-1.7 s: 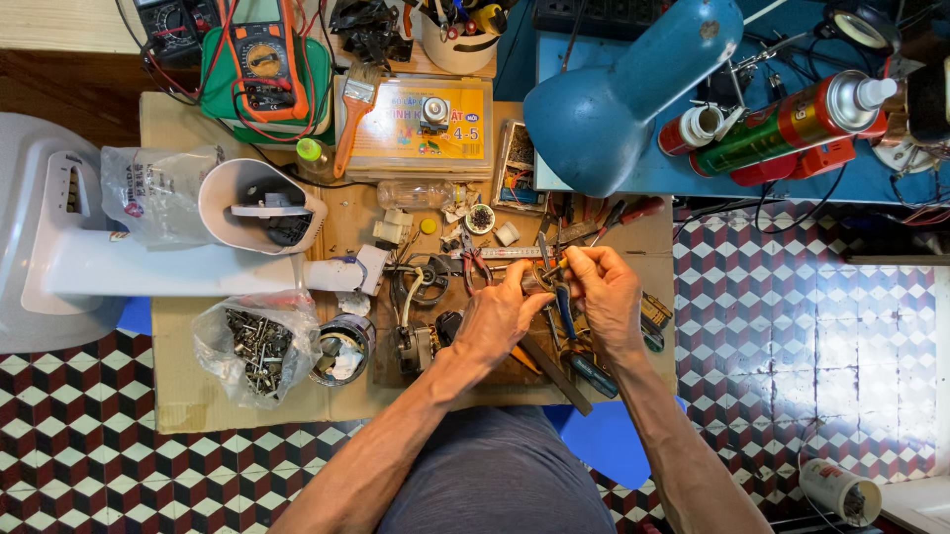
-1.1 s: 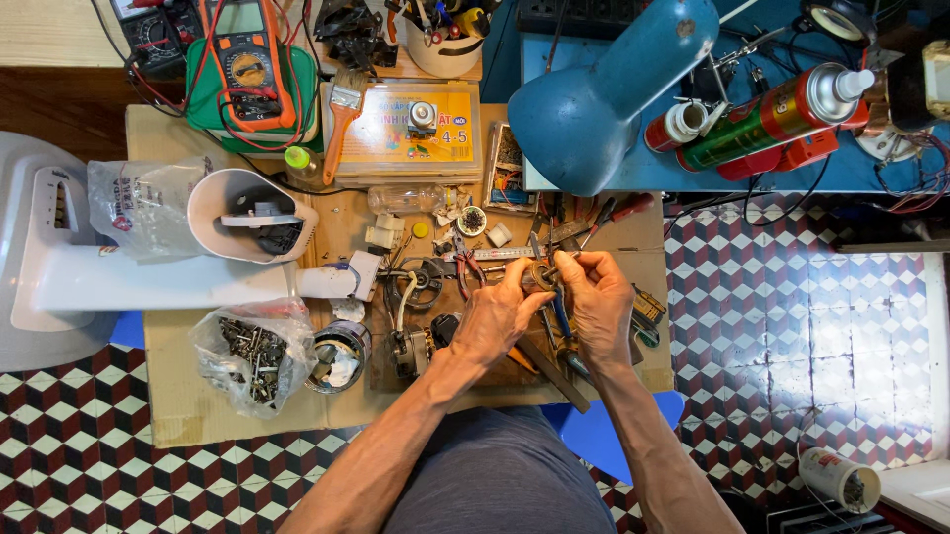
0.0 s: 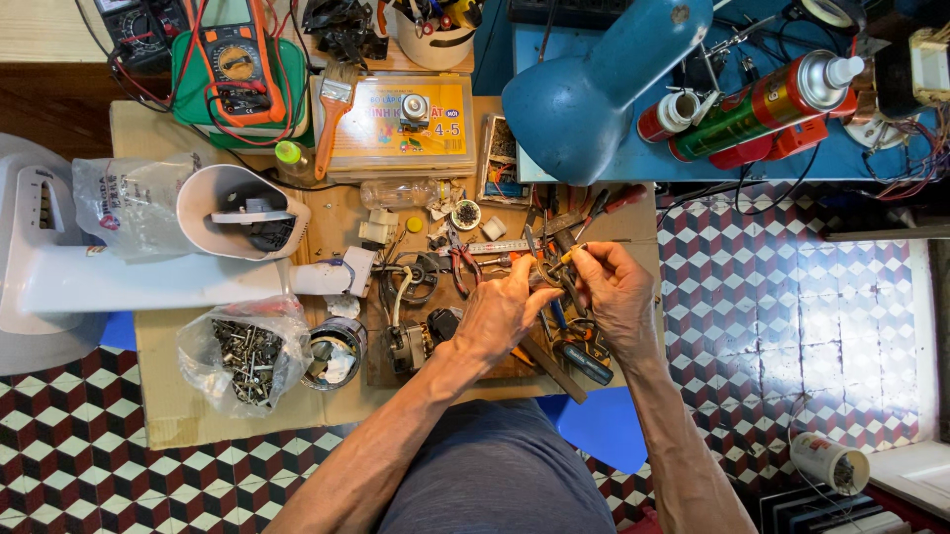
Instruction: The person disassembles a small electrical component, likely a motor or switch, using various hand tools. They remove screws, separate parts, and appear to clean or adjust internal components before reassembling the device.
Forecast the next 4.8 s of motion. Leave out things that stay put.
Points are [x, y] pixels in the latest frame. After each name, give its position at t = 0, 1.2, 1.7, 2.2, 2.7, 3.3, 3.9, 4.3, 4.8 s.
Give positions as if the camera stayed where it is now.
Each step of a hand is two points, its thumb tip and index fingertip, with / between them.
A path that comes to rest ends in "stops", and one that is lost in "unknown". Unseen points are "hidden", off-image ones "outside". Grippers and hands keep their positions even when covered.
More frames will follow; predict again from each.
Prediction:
metal motor rotor with shaft: [543, 277] [562, 285] [549, 271] [548, 258] [551, 268] [556, 275] [553, 277] [534, 269] [488, 272]
left hand: [555, 292]/[531, 272] [567, 301]/[571, 306] [566, 284]/[552, 261] [556, 278]/[543, 246] [571, 285]/[558, 258] [557, 291]/[561, 301] [556, 294]/[549, 276] [544, 286]/[543, 270] [482, 275]/[483, 289]
right hand: [580, 256]/[575, 253] [580, 265]/[575, 268] [567, 257]/[572, 260] [591, 250]/[585, 240] [589, 252]/[583, 249] [570, 262]/[562, 264] [590, 258]/[567, 250] [554, 270]/[549, 253] [583, 303]/[566, 295]

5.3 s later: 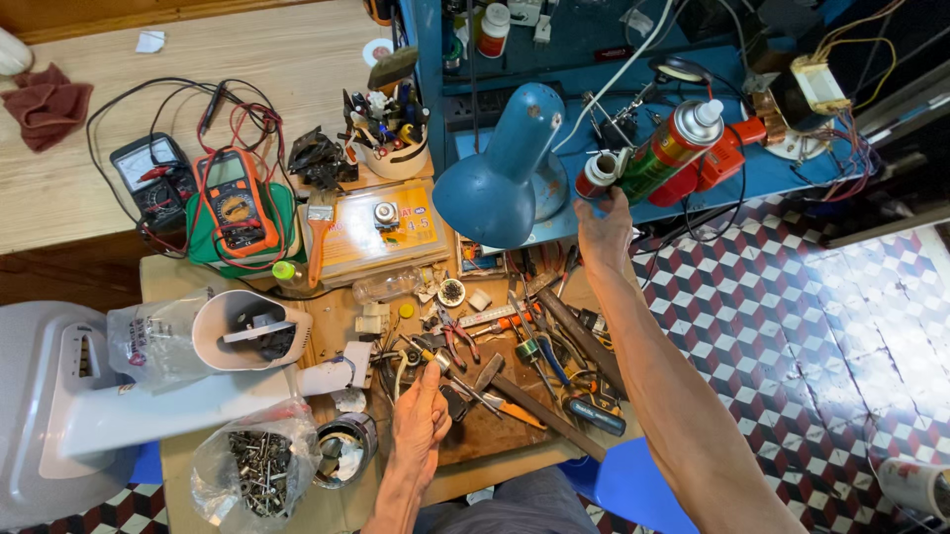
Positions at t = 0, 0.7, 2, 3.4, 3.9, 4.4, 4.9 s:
metal motor rotor with shaft: [441, 362] [437, 383] [486, 312] [397, 339] [399, 336] [437, 328] [451, 341]
small white flip-top bottle with red label: [598, 175] [595, 174] [529, 350] [492, 401] [502, 383] [515, 377] [514, 381]
left hand: [430, 368]/[443, 385] [424, 386]/[441, 398] [479, 315]/[497, 327] [392, 336]/[396, 359] [391, 339]/[395, 367] [438, 321]/[439, 342] [448, 342]/[454, 365]
right hand: [579, 202]/[608, 186] [566, 167]/[621, 161] [511, 356]/[550, 334] [476, 414]/[494, 382] [487, 395]/[508, 369] [505, 383]/[523, 368] [503, 389]/[523, 374]

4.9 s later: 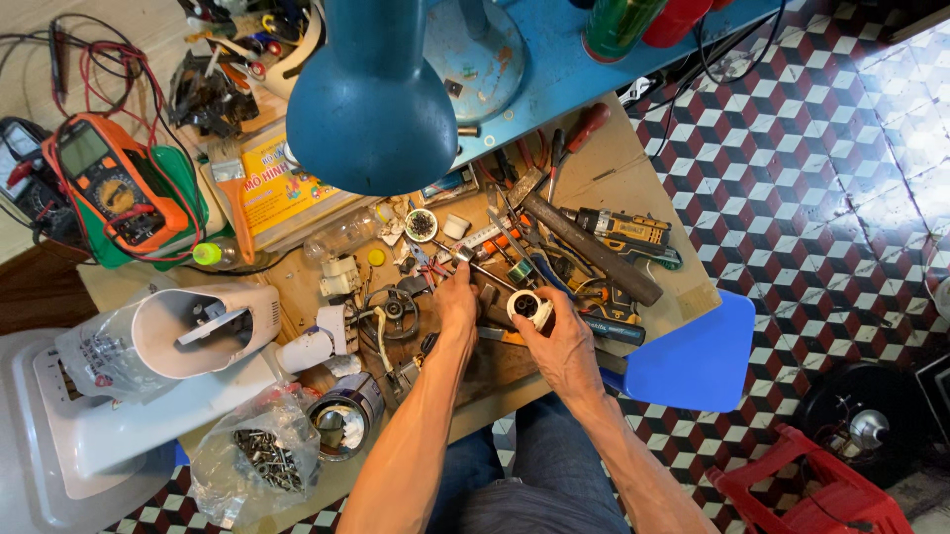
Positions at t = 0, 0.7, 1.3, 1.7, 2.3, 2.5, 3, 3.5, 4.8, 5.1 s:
small white flip-top bottle with red label: [525, 309] [478, 271] [468, 288] [456, 297] [452, 298] [453, 296] [455, 297] [496, 296] [498, 315] [500, 315]
left hand: [460, 259]/[473, 281] [387, 190]/[430, 189] [350, 236]/[432, 252] [331, 257]/[424, 261] [319, 273]/[429, 238] [322, 279]/[428, 214] [344, 264]/[419, 204] [482, 317]/[473, 261] [516, 323]/[486, 286] [519, 324]/[489, 287]
right hand: [516, 317]/[539, 293] [512, 252]/[485, 239] [490, 270]/[465, 272] [478, 267]/[446, 272] [479, 263]/[453, 275] [479, 264]/[453, 278] [481, 271]/[457, 270] [530, 269]/[503, 273] [549, 202]/[536, 197] [553, 202]/[544, 197]

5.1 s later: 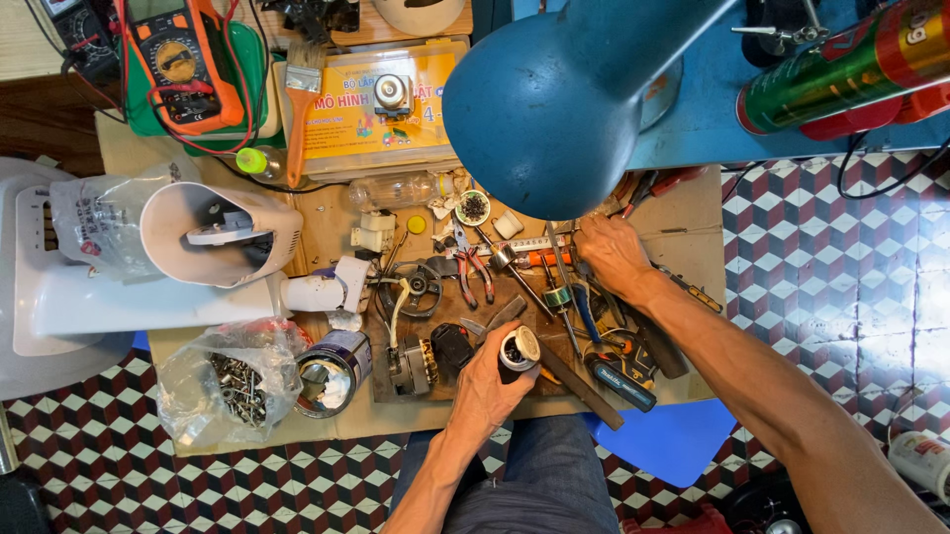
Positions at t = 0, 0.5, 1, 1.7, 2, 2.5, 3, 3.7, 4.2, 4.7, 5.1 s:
metal motor rotor with shaft: [502, 257] [502, 257] [502, 257] [502, 257] [502, 257] [502, 257] [502, 257] [513, 291] [550, 378] [539, 390] [518, 413]
small white flip-top bottle with red label: [517, 353] [519, 351] [540, 326] [599, 325] [682, 269] [709, 118] [695, 137] stops
left hand: [535, 371]/[515, 321] [537, 368]/[514, 321] [556, 344]/[530, 306] [610, 352]/[595, 299] [681, 313]/[682, 237] [596, 383]/[577, 337] [459, 410]/[449, 396] [408, 420]/[416, 403] [427, 274]/[425, 266] [401, 395]/[411, 381] [375, 340]/[368, 336]
right hand: [596, 249]/[589, 241] [597, 249]/[593, 241] [571, 333]/[566, 328] [657, 319]/[641, 299] [681, 262]/[661, 246] [701, 101]/[723, 95] [568, 293]/[580, 273] [502, 302]/[521, 277] [555, 384]/[552, 360] [557, 391]/[552, 375] [533, 417]/[529, 401]

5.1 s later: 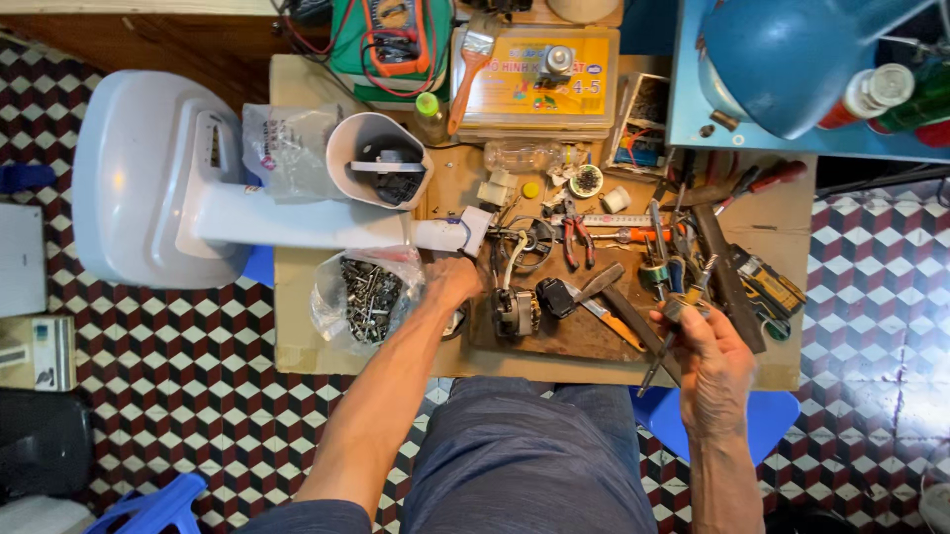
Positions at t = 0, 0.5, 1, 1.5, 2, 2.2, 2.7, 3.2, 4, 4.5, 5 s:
metal motor rotor with shaft: [678, 309] [654, 303] [652, 291] [668, 279] [611, 246] [615, 239] [602, 251] [611, 241] [610, 262] [630, 268] [640, 265]
crumpled white tissue: hidden hidden hidden [512, 223] [586, 214] [582, 213] [572, 221] [566, 231] [570, 249] [587, 250] [599, 241]
left hand: [478, 277]/[468, 276] [460, 262]/[457, 262] [459, 256]/[456, 259] [512, 242]/[500, 250] [574, 228]/[571, 227] [568, 219]/[570, 202] [558, 228]/[562, 203] [573, 243]/[571, 222] [573, 257]/[574, 247] [591, 265]/[591, 255] [601, 263]/[605, 238]
right hand: [692, 313]/[680, 306] [662, 306]/[652, 287] [662, 296]/[646, 286] [670, 283]/[661, 264] [599, 266]/[611, 235] [603, 256]/[610, 225] [621, 237]/[589, 250] [600, 271]/[613, 218] [712, 278]/[692, 272] [738, 269]/[720, 297] [714, 299]/[696, 299]

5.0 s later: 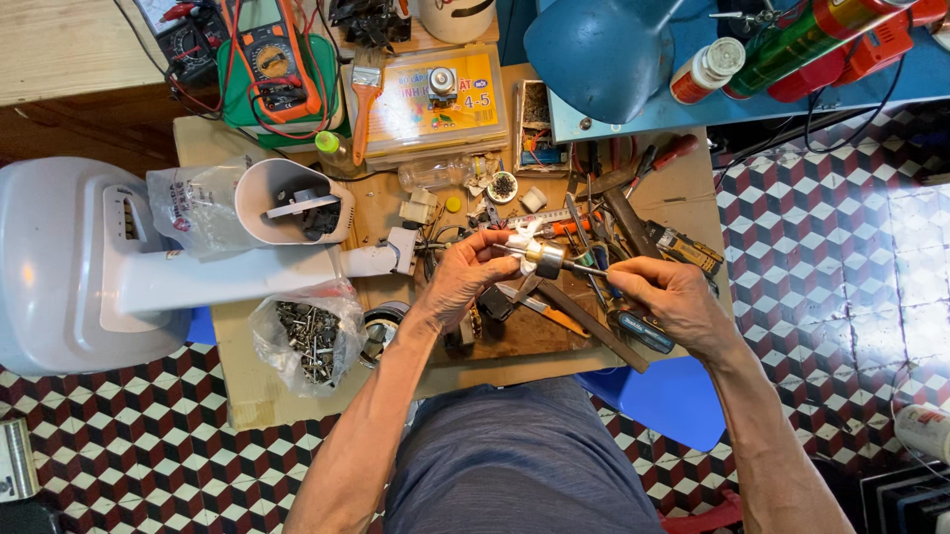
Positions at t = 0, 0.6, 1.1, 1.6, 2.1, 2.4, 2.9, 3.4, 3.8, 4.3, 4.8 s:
metal motor rotor with shaft: [548, 260] [563, 253] [569, 248] [535, 256] [532, 261] [521, 263] [360, 322] [453, 355] [515, 327] [516, 330] [480, 302]
crumpled white tissue: [524, 243] [518, 242] [536, 222] stops
left hand: [513, 264]/[516, 240] [518, 249]/[517, 238] [530, 232]/[541, 226] [509, 242]/[517, 239] [507, 249]/[520, 249] [496, 257]/[506, 259] [331, 333]/[347, 319] [430, 361]/[435, 359] [490, 337]/[495, 328] [494, 340]/[497, 330] [460, 300]/[464, 295]
right hand: [618, 278]/[606, 281] [617, 284]/[596, 295] [617, 287]/[595, 296] [591, 283]/[585, 308] [586, 280]/[583, 307] [587, 268]/[588, 305] [601, 256]/[589, 262] [553, 306]/[533, 306] [584, 307]/[570, 310] [588, 308]/[570, 315] [572, 276]/[589, 262]

